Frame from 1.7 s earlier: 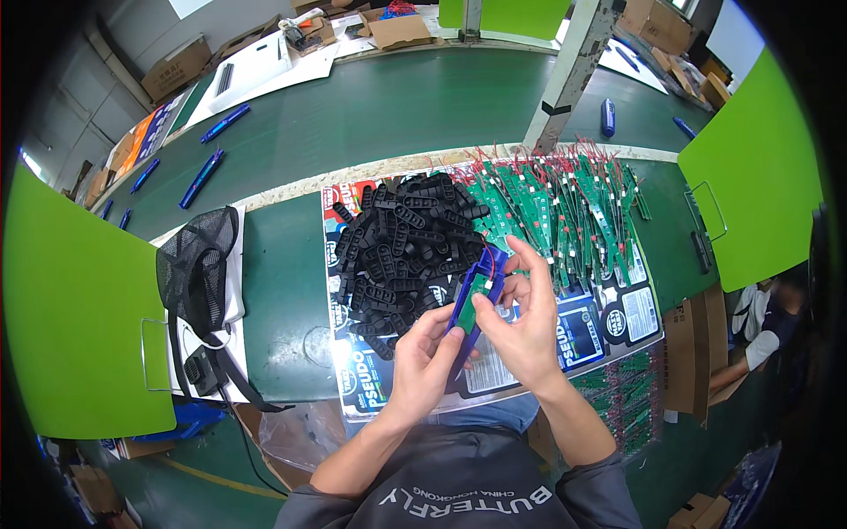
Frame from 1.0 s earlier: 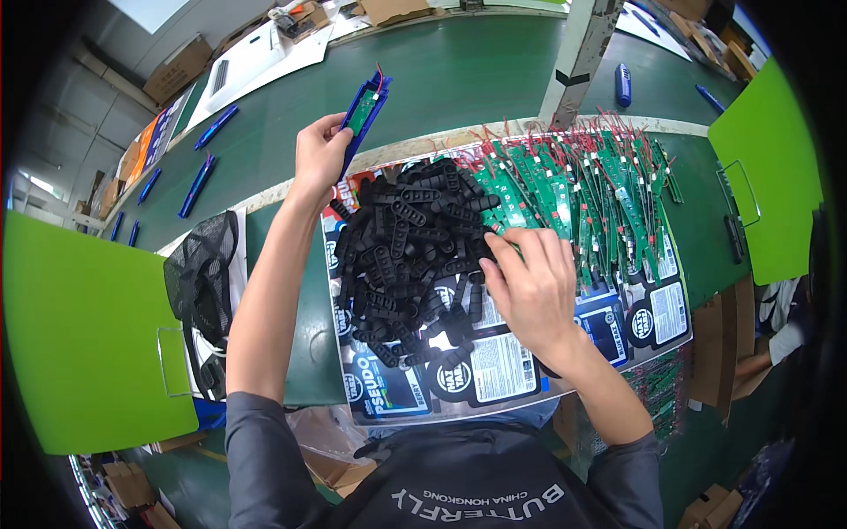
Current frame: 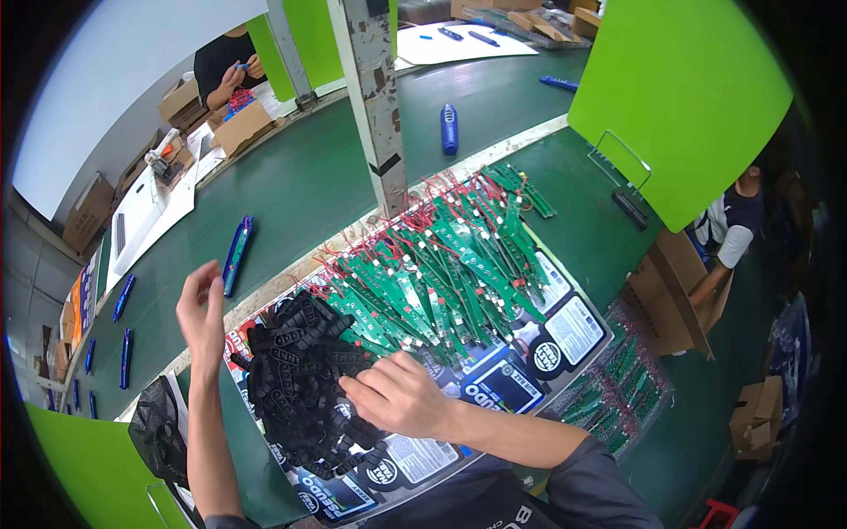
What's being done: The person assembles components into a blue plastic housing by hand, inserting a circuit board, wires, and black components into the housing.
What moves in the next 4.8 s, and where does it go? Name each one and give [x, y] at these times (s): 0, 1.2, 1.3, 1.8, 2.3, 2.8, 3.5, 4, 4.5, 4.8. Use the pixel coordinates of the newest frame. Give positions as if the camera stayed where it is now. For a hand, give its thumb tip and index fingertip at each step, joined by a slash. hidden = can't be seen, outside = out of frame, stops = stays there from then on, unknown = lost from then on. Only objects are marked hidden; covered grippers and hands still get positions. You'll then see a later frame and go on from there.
blue plastic housing: [449, 128] [449, 128] [449, 128] [449, 128] hidden hidden hidden hidden [309, 173] [260, 384]
left hand: [217, 283]/[214, 267] [315, 428]/[283, 399] [314, 428]/[282, 399] [305, 431]/[276, 406] [316, 427]/[271, 397] [310, 430]/[269, 398] [275, 284]/[276, 268] [392, 165]/[369, 154] [293, 192]/[296, 187] [275, 383]/[281, 358]
right hand: [359, 397]/[347, 380] [364, 390]/[351, 379] [364, 391]/[350, 380] [371, 386]/[356, 378] [373, 385]/[358, 379] [373, 386]/[357, 379] [370, 400]/[351, 395] [363, 418]/[346, 399] [368, 408]/[354, 397] [378, 365]/[377, 353]

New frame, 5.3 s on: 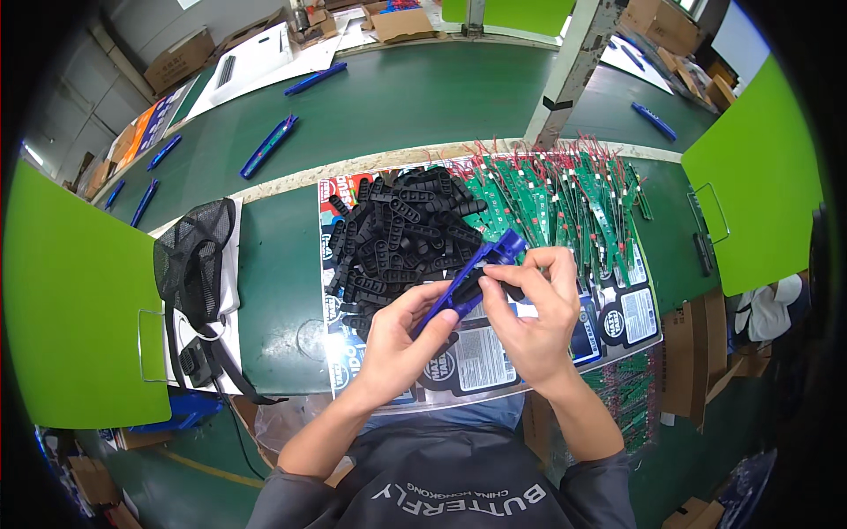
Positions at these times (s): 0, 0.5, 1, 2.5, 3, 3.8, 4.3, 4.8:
blue plastic housing: [466, 284] [474, 304] [457, 307] [457, 293] [468, 298] [474, 299] stops
black rubber button pad: [470, 284] [461, 295] [455, 304] [460, 279] [476, 279] [483, 282] [484, 285] hidden
green circuit board with wires: hidden hidden hidden [542, 297] [497, 314] [476, 319] stops
left hand: [449, 312]/[455, 285] [444, 316]/[442, 301] [431, 316]/[430, 306] [441, 305]/[450, 281] [446, 307]/[460, 283] [451, 310]/[469, 288] [455, 311]/[473, 292] [458, 307]/[475, 289]
right hand: [488, 287]/[493, 271] [481, 299]/[511, 254] [618, 216]/[624, 211] [563, 266]/[570, 236] [522, 294]/[530, 260] [499, 303]/[503, 274] stops

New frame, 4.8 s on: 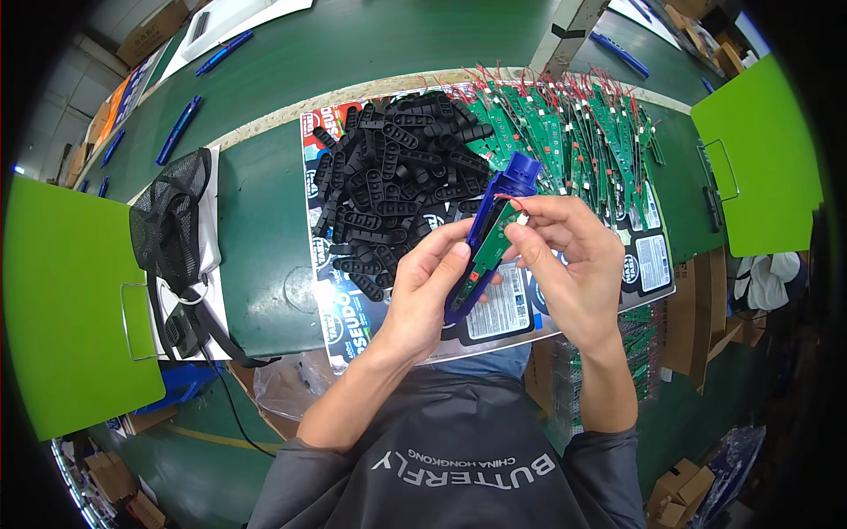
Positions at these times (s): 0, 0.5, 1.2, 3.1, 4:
blue plastic housing: [488, 235] [489, 235] [490, 235] [448, 213] [370, 63]
green circuit board with wires: [486, 255] [487, 254] [486, 262] [446, 221] [368, 60]
left hand: [465, 243]/[482, 224] [464, 242]/[484, 223] [459, 245]/[480, 222] [437, 248]/[431, 213] [358, 71]/[359, 61]
right hand: [513, 233]/[517, 204] [514, 231]/[515, 203] [510, 246]/[518, 214] [514, 226]/[550, 163] [470, 222]/[471, 204]

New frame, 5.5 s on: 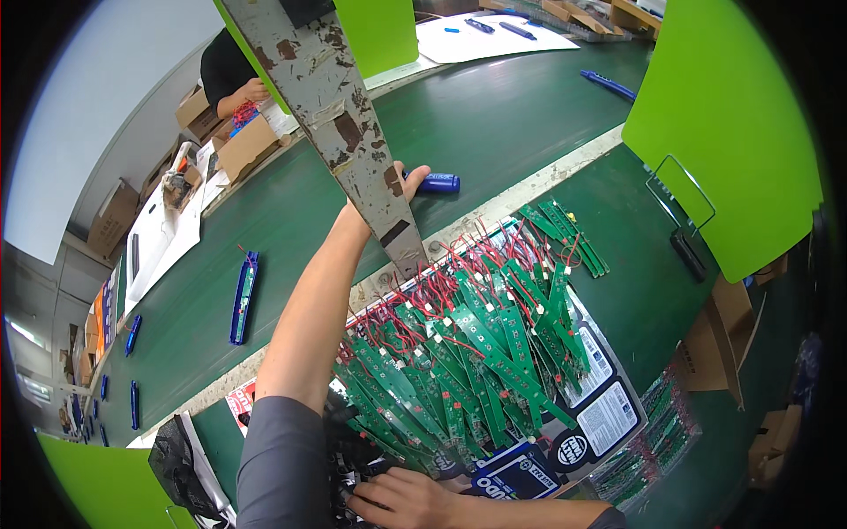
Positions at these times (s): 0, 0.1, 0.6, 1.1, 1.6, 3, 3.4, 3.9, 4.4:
blue plastic housing: [430, 183] [411, 205] [240, 287] outside outside outside outside stops
black rubber button pad: hidden hidden hidden [367, 485] [360, 513] [382, 503] [372, 500] [365, 504] [367, 507]
green circuit board with wires: hidden hidden hidden hidden hidden hidden [416, 526] outside outside
left hand: [424, 173]/[397, 169] [410, 176]/[383, 175] [291, 237]/[268, 209] [317, 496]/[310, 465] [382, 514]/[373, 487] [378, 515]/[374, 490] [351, 512]/[365, 480] [347, 516]/[357, 483] [350, 518]/[357, 485]
right hand: [373, 512]/[355, 500] [371, 513]/[353, 500] [371, 497]/[358, 492] [381, 486]/[376, 475] [375, 511]/[369, 510] [523, 377]/[515, 364] [433, 518]/[427, 500] outside/[367, 522] outside/[363, 528]

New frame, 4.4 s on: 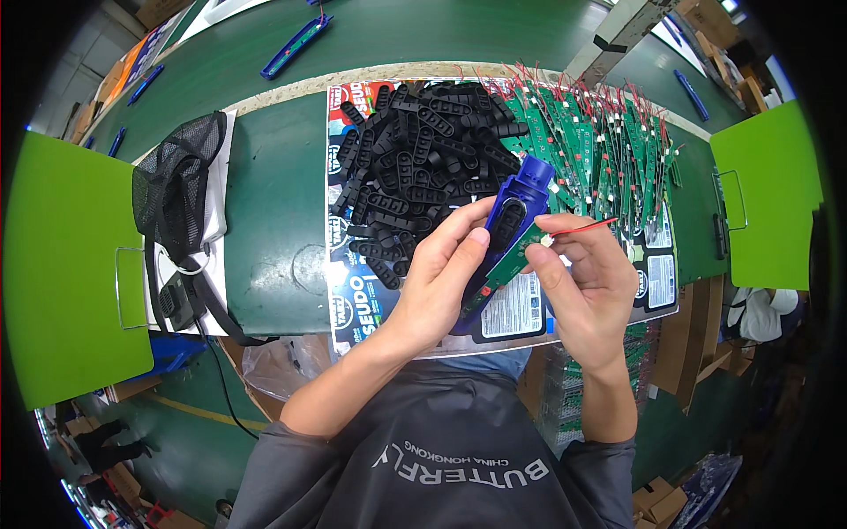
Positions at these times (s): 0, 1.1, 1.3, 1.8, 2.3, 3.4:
blue plastic housing: [503, 241] [523, 238] [522, 243] [374, 173] [414, 112] [518, 49]
green circuit board with wires: [506, 268] [520, 243] [519, 244] [375, 176] [411, 115] [523, 44]
left hand: [483, 232]/[498, 201] [519, 261]/[524, 212] [517, 265]/[520, 215] [384, 175]/[370, 126] [418, 117]/[412, 70] [527, 43]/[525, 30]
right hand: [533, 254]/[539, 223] [532, 237]/[582, 185] [528, 238]/[577, 185] [500, 238]/[507, 217] [476, 207]/[482, 197] [450, 230]/[458, 217]

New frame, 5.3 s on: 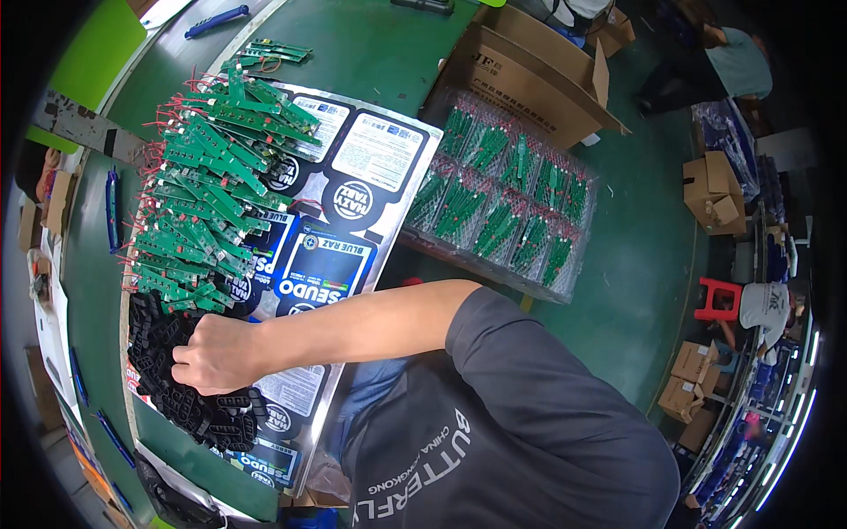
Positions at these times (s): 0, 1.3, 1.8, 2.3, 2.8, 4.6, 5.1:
left hand: [142, 514]/[113, 497] [271, 423]/[177, 414] [240, 406]/[172, 397] [140, 429]/[128, 415] [136, 412]/[129, 391] [123, 408]/[126, 373] [134, 402]/[134, 367]
right hand: [200, 386]/[200, 373] [201, 386]/[199, 377] [195, 397]/[198, 384] [204, 390]/[196, 381] [198, 401]/[194, 389] [194, 395]/[193, 384] [197, 364]/[177, 364]

